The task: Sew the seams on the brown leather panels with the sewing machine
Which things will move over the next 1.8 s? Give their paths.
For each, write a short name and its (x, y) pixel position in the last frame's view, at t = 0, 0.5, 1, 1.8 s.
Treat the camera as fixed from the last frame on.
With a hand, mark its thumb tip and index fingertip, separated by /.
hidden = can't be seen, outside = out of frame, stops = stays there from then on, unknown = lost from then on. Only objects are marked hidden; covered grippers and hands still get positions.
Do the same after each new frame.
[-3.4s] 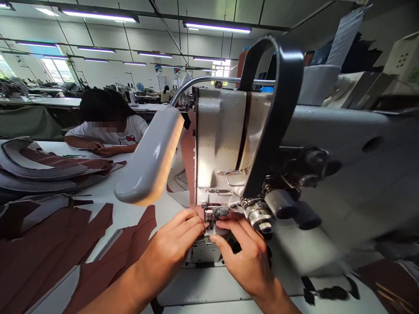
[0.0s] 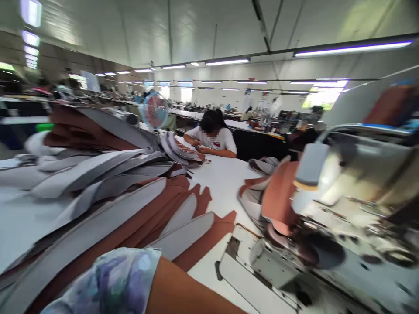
brown leather panel with stitched seam: hidden (334, 278) (321, 255) (319, 254)
right hand: (254, 250)/(251, 252) (334, 279)/(330, 287) (320, 244)/(310, 235) (320, 249)/(314, 247)

